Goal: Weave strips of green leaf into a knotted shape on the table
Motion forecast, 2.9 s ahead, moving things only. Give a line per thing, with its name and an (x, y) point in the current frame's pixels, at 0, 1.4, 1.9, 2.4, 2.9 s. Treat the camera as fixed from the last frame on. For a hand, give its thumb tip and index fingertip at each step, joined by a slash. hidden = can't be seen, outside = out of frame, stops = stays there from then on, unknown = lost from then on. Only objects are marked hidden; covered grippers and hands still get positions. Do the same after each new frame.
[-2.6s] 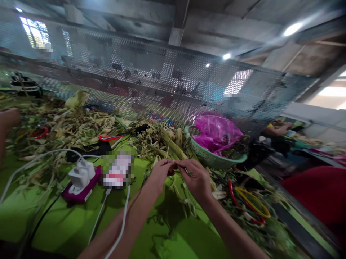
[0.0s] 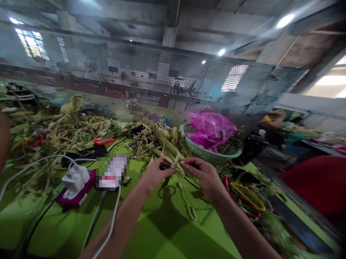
left hand: (179, 170)/(174, 165) (175, 164)/(172, 167) (177, 165)/(172, 166) (180, 166)/(177, 166) (180, 167)/(175, 165)
right hand: (182, 165)/(183, 163) (178, 171)/(175, 169) (179, 168)/(177, 169) (181, 165)/(181, 166) (180, 166)/(178, 167)

